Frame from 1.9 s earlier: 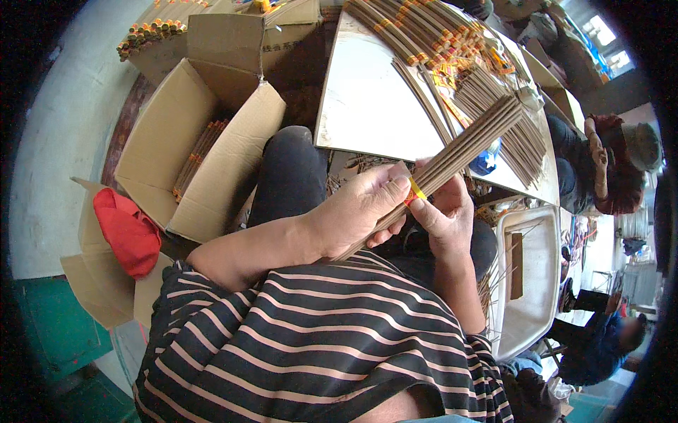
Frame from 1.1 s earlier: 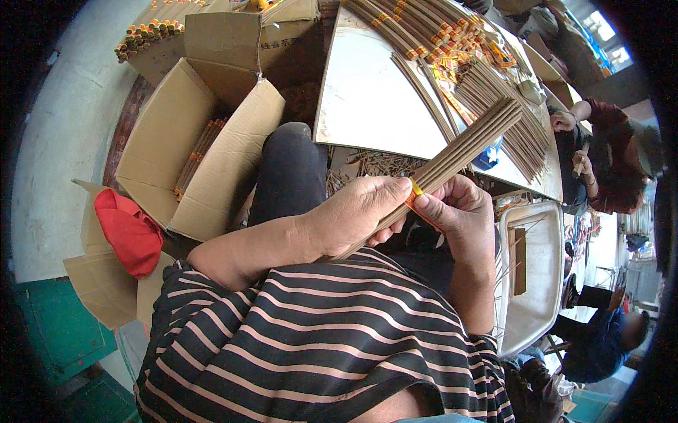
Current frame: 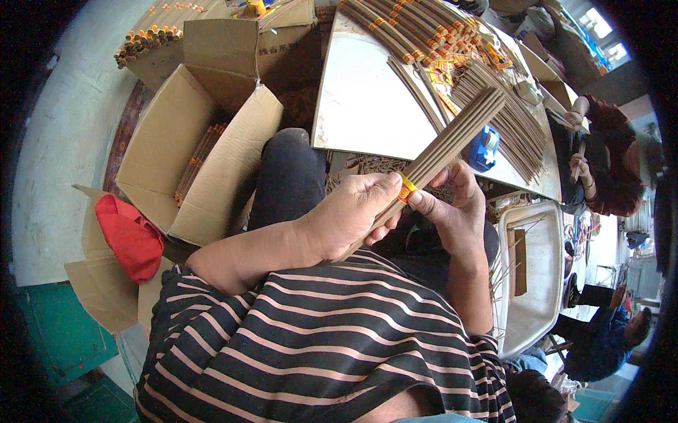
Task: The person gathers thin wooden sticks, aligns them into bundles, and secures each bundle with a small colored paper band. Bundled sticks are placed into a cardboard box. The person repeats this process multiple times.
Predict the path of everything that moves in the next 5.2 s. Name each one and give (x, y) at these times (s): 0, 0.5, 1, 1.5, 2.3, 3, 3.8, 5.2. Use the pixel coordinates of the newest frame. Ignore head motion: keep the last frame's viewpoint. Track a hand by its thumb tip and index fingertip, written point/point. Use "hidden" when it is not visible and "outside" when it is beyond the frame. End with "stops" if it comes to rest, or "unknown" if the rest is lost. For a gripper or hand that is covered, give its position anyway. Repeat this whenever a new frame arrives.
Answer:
bundle of thin wooden sticks: (422, 171) (424, 166) (435, 175) (453, 192) (461, 202) (440, 192) (451, 203) (430, 166)
red and yellow paper band: (407, 188) (408, 186) (413, 196) (423, 214) (432, 218) (419, 208) (427, 222) (415, 186)
left hand: (395, 176)/(405, 204) (399, 181)/(405, 193) (406, 189)/(396, 144) (418, 199)/(395, 163) (427, 196)/(434, 229) (414, 193)/(418, 222) (408, 185)/(422, 224) (405, 172)/(415, 189)
right hand: (412, 190)/(428, 183) (412, 196)/(408, 193) (420, 207)/(408, 193) (424, 229)/(415, 206) (430, 233)/(416, 173) (425, 204)/(420, 190) (425, 222)/(422, 208) (466, 185)/(430, 183)

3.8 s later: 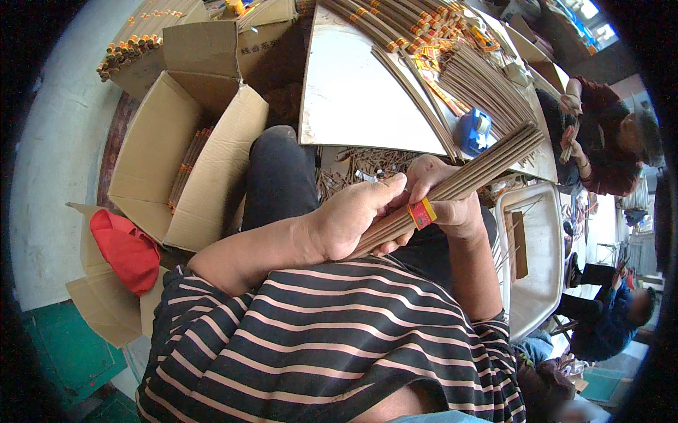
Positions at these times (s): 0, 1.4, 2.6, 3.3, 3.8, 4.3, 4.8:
bundle of thin wooden sticks: (445, 192) (421, 156) (449, 138) (456, 168) (457, 167) (440, 124) (475, 104)
red and yellow paper band: (422, 214) (407, 178) (424, 162) (438, 175) (430, 183) (429, 138) (482, 99)
left hand: (399, 177)/(417, 216) (395, 165)/(407, 181) (421, 149)/(436, 158) (442, 166)/(437, 185) (434, 170)/(433, 188) (432, 134)/(429, 151) (483, 92)/(482, 106)
right hand: (420, 214)/(415, 199) (459, 174)/(423, 173) (425, 167)/(431, 142) (502, 115)/(486, 126) (484, 116)/(476, 145) (491, 109)/(477, 103) (476, 141)/(474, 147)

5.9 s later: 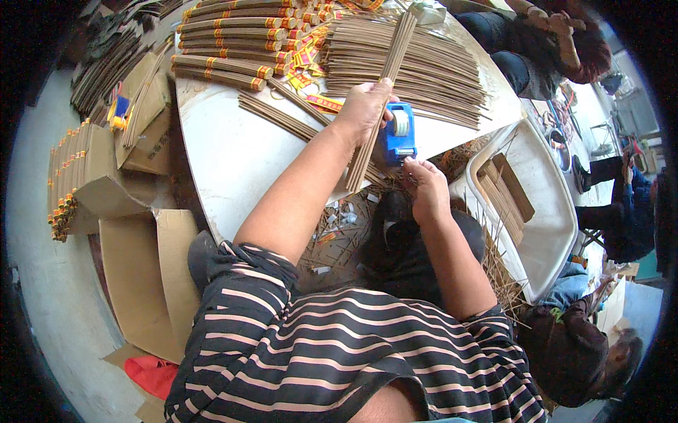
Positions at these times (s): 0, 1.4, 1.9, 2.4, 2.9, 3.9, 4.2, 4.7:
bundle of thin wooden sticks: (382, 97) (349, 235) (352, 232) (346, 241) (343, 244) (342, 244) stops
red and yellow paper band: (386, 82) (351, 240) (351, 239) (349, 242) (344, 246) (339, 250) stops
left hand: (389, 80)/(392, 94) (337, 236)/(357, 238) (336, 237)/(355, 239) (334, 240)/(352, 246) (327, 235)/(356, 232) (315, 231)/(352, 240) (305, 230)/(355, 234) (307, 233)/(359, 236)
right hand: (407, 158)/(406, 162) (354, 257)/(370, 248) (352, 256)/(376, 245) (351, 262)/(378, 246) (345, 264)/(355, 232) (353, 265)/(372, 234) (351, 269)/(368, 239) (351, 260)/(368, 240)

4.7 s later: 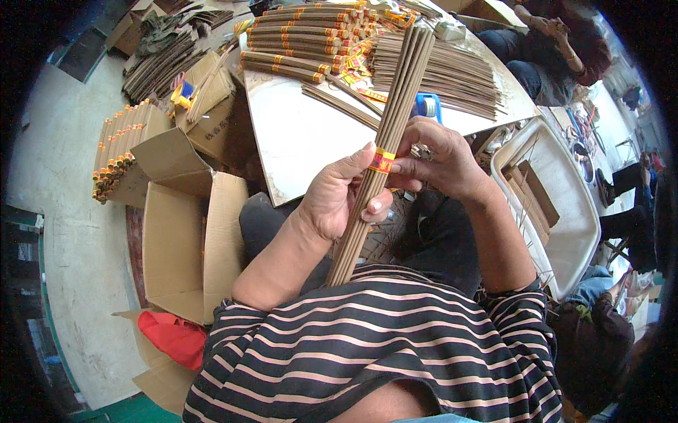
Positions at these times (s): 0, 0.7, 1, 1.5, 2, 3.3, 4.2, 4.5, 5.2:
bundle of thin wooden sticks: (383, 153) (393, 154) (396, 154) (397, 154) (389, 147) (281, 105) (294, 146) (301, 138) (308, 177)
red and yellow paper band: (381, 161) (394, 161) (397, 161) (387, 169) (390, 158) hidden (296, 158) (311, 152) hidden
left hand: (363, 141)/(399, 149) (381, 150)/(404, 160) (385, 149)/(407, 157) (364, 143)/(402, 161) (371, 142)/(398, 154) (304, 102)/(311, 118) (272, 100)/(288, 105) (306, 107)/(295, 111) (256, 85)/(265, 89)
right hand: (393, 169)/(405, 153) (396, 161)/(397, 150) (397, 158)/(398, 147) (385, 155)/(392, 144) (387, 164)/(389, 143) (336, 189)/(341, 161) (324, 210)/(334, 201) (336, 193)/(352, 184) (304, 204)/(320, 201)

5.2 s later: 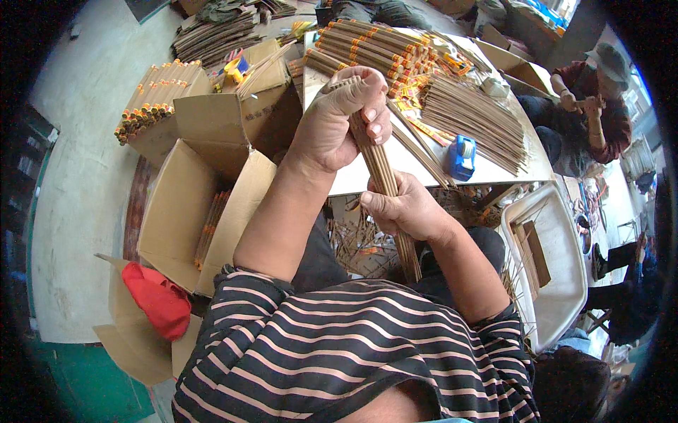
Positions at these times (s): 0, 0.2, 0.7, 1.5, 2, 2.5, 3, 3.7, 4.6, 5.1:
bundle of thin wooden sticks: (379, 169) (381, 160) (376, 118) (372, 126) (371, 120) (377, 133) (351, 185) (352, 286) (341, 253) (339, 225)
red and yellow paper band: hidden hidden hidden hidden hidden hidden (325, 219) (325, 310) hidden hidden
left hand: (374, 78)/(376, 84) (382, 75)/(380, 74) (419, 60)/(403, 31) (410, 77)/(411, 47) (405, 85)/(402, 52) (417, 99)/(411, 89) (436, 156)/(420, 154) (409, 242)/(407, 260) (377, 212)/(381, 238) (362, 192)/(370, 219)
right hand: (359, 195)/(372, 197) (356, 186)/(370, 186) (351, 138)/(358, 134) (345, 152)/(354, 152) (351, 136)/(352, 134) (345, 154)/(349, 152) (418, 167)/(405, 125) (407, 221)/(403, 225) (397, 181)/(392, 178) (424, 135)/(430, 132)

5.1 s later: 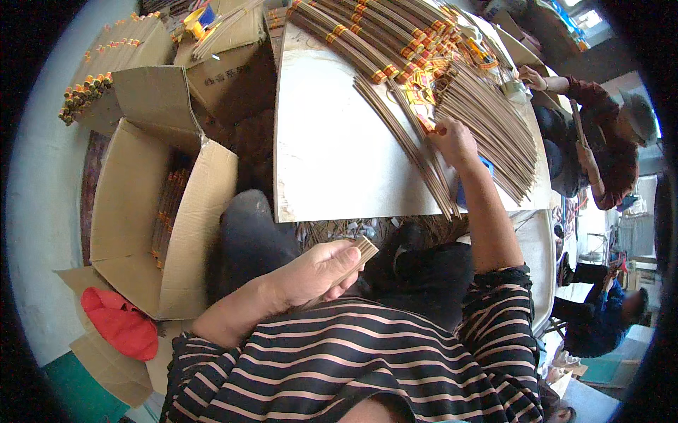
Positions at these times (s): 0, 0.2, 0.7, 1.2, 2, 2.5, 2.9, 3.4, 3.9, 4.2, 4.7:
bundle of thin wooden sticks: (323, 283) (322, 283) (322, 290) (315, 304) (321, 349) (335, 343) (333, 341) (333, 340) (337, 343) (339, 344) (348, 343)
red and yellow paper band: (428, 125) (428, 125) (430, 126) (429, 135) (377, 325) (386, 316) (384, 311) (388, 310) (391, 311) (390, 311) (396, 310)
left hand: (358, 248)/(362, 272) (359, 247)/(362, 270) (361, 254)/(364, 276) (354, 264)/(361, 283) (371, 311)/(373, 318) (383, 324)/(386, 309) (378, 321)/(384, 299) (383, 323)/(386, 298) (385, 322)/(391, 308) (384, 322)/(392, 307) (392, 324)/(394, 295)
right hand: (431, 136)/(438, 133) (435, 133)/(438, 134) (435, 129)/(443, 132) (430, 148)/(434, 149) (375, 310)/(366, 306) (396, 330)/(391, 328) (387, 323)/(388, 328) (390, 325)/(391, 329) (391, 323)/(395, 327) (389, 323)/(396, 326) (394, 320)/(415, 302)

